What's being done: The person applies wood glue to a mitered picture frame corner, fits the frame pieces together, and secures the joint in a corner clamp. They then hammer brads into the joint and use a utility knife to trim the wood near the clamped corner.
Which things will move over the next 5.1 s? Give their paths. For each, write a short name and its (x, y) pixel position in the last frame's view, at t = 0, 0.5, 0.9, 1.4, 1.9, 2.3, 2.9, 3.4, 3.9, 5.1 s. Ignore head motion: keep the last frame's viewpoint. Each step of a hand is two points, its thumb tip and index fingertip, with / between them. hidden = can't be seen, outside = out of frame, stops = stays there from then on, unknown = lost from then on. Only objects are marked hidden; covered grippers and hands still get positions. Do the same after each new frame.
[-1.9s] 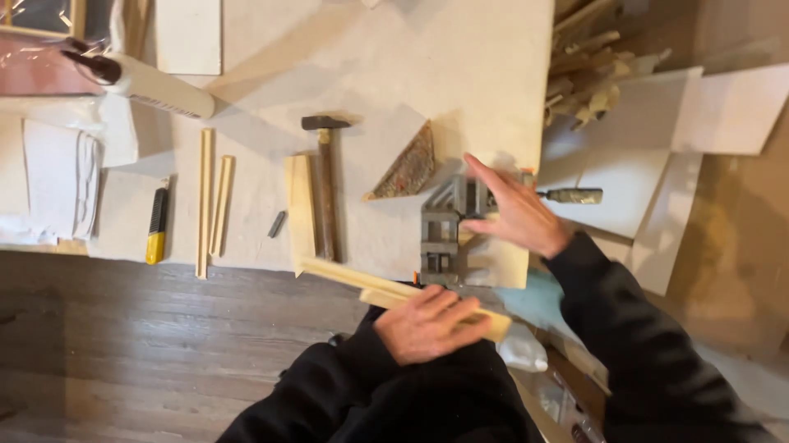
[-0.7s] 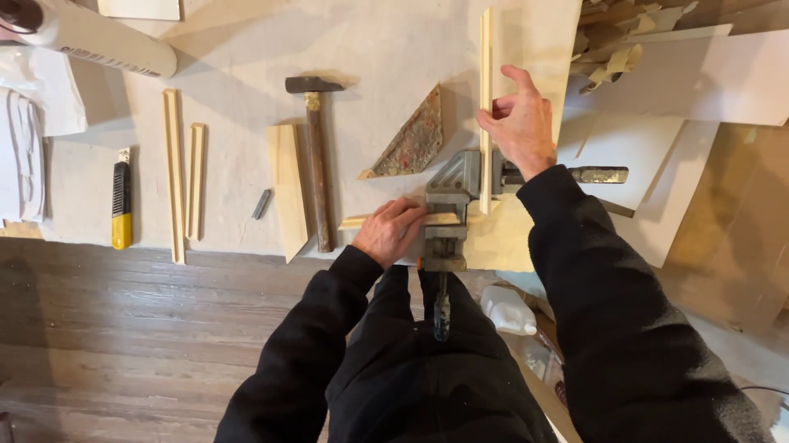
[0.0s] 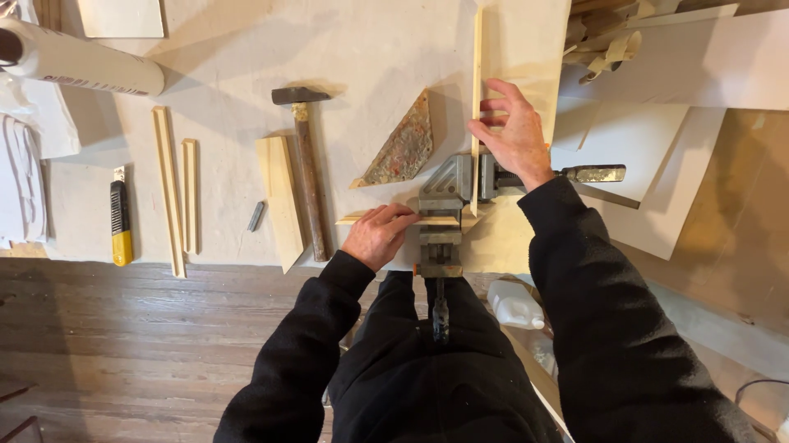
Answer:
long thin mitered wood strip: (476, 111) (476, 107) (478, 111) (468, 99) (467, 99) (469, 99) (462, 102) stops
paint-stained triangular plate: (403, 146) (403, 146) (418, 144) (449, 173) (449, 176) (447, 178) (434, 198) (431, 193) (433, 194) (437, 166)
wide angled wood block: (281, 202) (281, 202) (281, 202) (281, 202) (281, 202) (281, 202) (281, 202) (281, 202) (281, 202) (394, 234)
left hand: (401, 233)/(416, 217) (409, 225)/(413, 213) (399, 153)/(398, 126) (429, 181)/(435, 153) (430, 180)/(436, 152) (429, 185)/(432, 159) (377, 222)/(378, 206) (375, 218)/(374, 213) (370, 223)/(369, 204) (382, 241)/(380, 235)
right hand: (470, 124)/(489, 80) (472, 125)/(492, 80) (476, 126)/(489, 84) (472, 118)/(483, 81) (473, 115)/(484, 80) (472, 115)/(483, 80) (459, 204)/(413, 167) (461, 200)/(416, 161) (459, 203)/(416, 164) (451, 254)/(451, 229)

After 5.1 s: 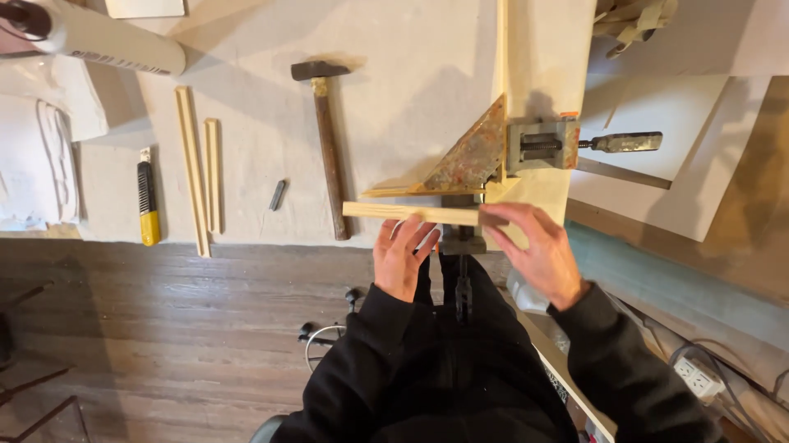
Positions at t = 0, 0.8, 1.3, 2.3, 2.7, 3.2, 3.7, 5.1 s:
short thin mitered wood strip: (423, 192) (423, 192) (417, 184) (457, 171) (468, 167) stops
wide angled wood block: (422, 214) (423, 210) (419, 198) (424, 187) (422, 185) (421, 189) (420, 186) (415, 183)
dark clamp screw handle: (464, 298) (464, 298) (464, 298) (454, 288) (453, 294) (446, 297) (440, 292) (432, 293)
left hand: (409, 221)/(406, 215) (414, 218)/(419, 221) (386, 209)/(383, 173) (430, 208)/(450, 183) (433, 194)/(456, 180) stops
right hand: (485, 233)/(486, 207) (488, 219)/(488, 195) (491, 266)/(503, 252) (442, 289)/(471, 266) (444, 291)/(463, 278) (461, 281)/(449, 276) (457, 292)/(433, 286) (444, 288)/(422, 291)

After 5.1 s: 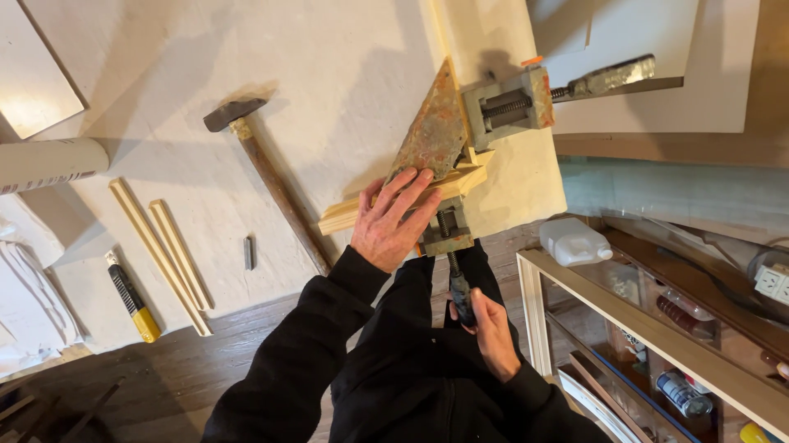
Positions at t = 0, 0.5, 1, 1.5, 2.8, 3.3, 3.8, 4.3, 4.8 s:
wide angled wood block: (404, 201) (403, 203) (405, 200) (390, 213) stops
dark clamp screw handle: (462, 299) (463, 295) (466, 297) (485, 295) stops
dark clamp screw handle: (614, 76) (614, 76) (614, 76) (614, 76) (614, 76) (637, 86) (645, 78) (631, 74) (626, 80)
left hand: (425, 214)/(436, 193) (429, 211)/(435, 192) (433, 212)/(439, 192) (469, 205)/(477, 181) (491, 198)/(500, 160) (491, 195)/(502, 154) (493, 201)/(500, 156) (489, 200)/(495, 157) (486, 201)/(494, 156)
right hand: (472, 294)/(452, 302) (459, 299)/(462, 286) (481, 285)/(447, 295) (539, 140)/(534, 123) (589, 44)/outside (631, 90)/(619, 85) (647, 86)/(636, 66) (642, 89)/(638, 57) (627, 54)/(629, 100)

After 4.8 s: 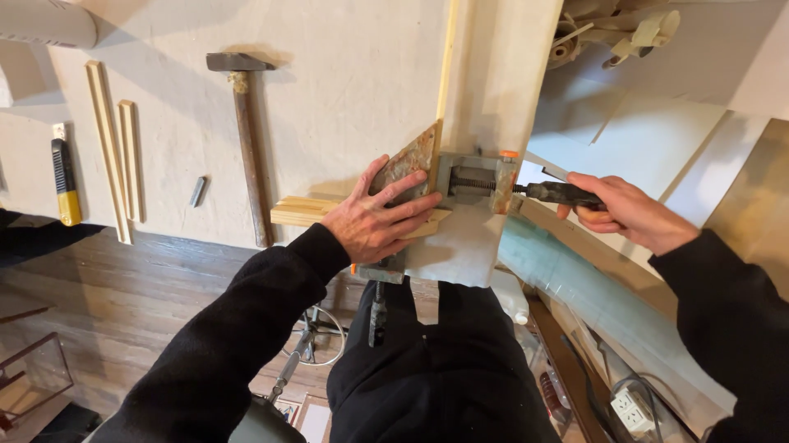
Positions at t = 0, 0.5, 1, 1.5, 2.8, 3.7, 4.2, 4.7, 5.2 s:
short thin mitered wood strip: (316, 202) (316, 202) (316, 202) (316, 202) (316, 202) hidden hidden (353, 212) (350, 214)
wide angled wood block: (320, 214) (320, 214) (320, 214) (320, 214) (320, 214) (320, 214) (320, 214) (355, 223) (348, 225)
dark clamp screw handle: (377, 321) (377, 321) (377, 321) (377, 321) (377, 321) (378, 309) (394, 311) (393, 325) (392, 339)
dark clamp screw handle: (566, 193) (562, 192) (560, 188) (562, 190) (547, 186) (545, 171) stops
left hand: (406, 246)/(428, 211) (405, 246)/(427, 211) (403, 245)/(424, 211) (407, 244)/(427, 209) (402, 240)/(419, 209) (386, 232)/(417, 197) (400, 233)/(437, 192) (311, 212)/(326, 190) (307, 210)/(329, 200)
right hand: (574, 174)/(560, 211) (565, 207)/(568, 176) (565, 176)/(566, 202) (559, 204)/(558, 176) (531, 191)/(547, 191) (393, 294)/(368, 293) (376, 287)/(419, 279) (360, 249)/(416, 230) (362, 251)/(406, 228)

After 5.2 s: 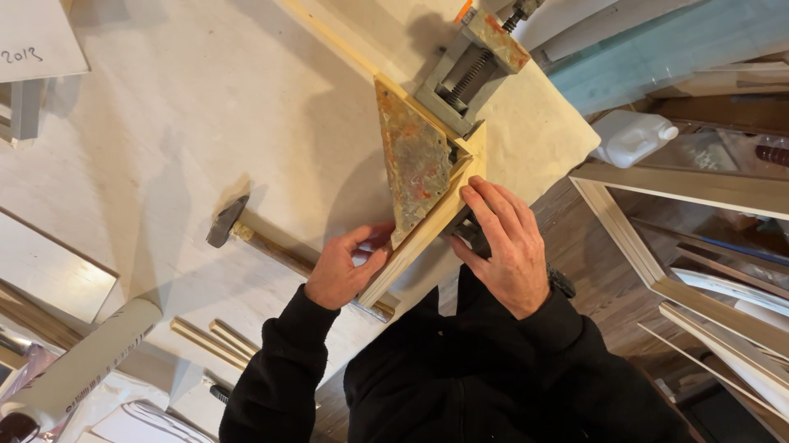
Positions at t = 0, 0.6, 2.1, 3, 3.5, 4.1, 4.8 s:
short thin mitered wood strip: (422, 219) (420, 220) (420, 221) (411, 229) (390, 224) stops
left hand: (384, 250)/(393, 225) (383, 251)/(394, 226) (381, 251)/(390, 228) (380, 254)/(390, 232) (373, 259)/(378, 235) stops
right hand: (454, 240)/(467, 186) (453, 244)/(465, 189) (442, 225)/(474, 174) (450, 227)/(485, 167) (467, 225)/(505, 168) (466, 228)/(517, 160) (460, 231)/(506, 157)

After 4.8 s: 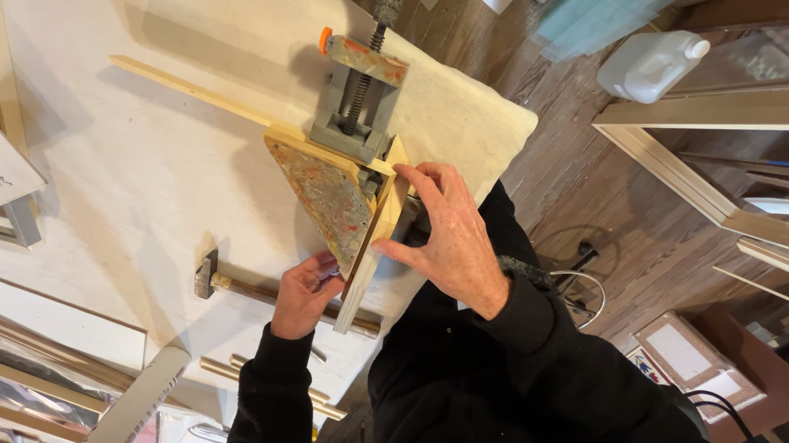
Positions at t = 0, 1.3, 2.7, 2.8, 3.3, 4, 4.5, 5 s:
short thin mitered wood strip: (365, 239) (367, 250) (374, 245) (373, 244) hidden hidden hidden (345, 271)
wide angled wood block: (374, 246) (381, 244) (384, 243) (384, 242) (379, 243) (405, 205) (402, 209) (367, 266)
dark clamp screw handle: (523, 272) (523, 272) (521, 269) (524, 269) (504, 268) (503, 251) stops
left hand: (344, 279)/(343, 251) (374, 253)/(387, 179) (382, 252)/(394, 184) (383, 251)/(394, 184) (375, 256)/(382, 190) (376, 244)/(365, 187) (371, 249)/(365, 190) (436, 304)/(419, 290)
right hand: (379, 248)/(402, 165) (379, 248)/(402, 166) (517, 255)/(502, 256) (517, 247)/(500, 267) (503, 256)/(496, 273) (479, 258)/(506, 255) (489, 262)/(510, 266) (482, 228)/(476, 192)

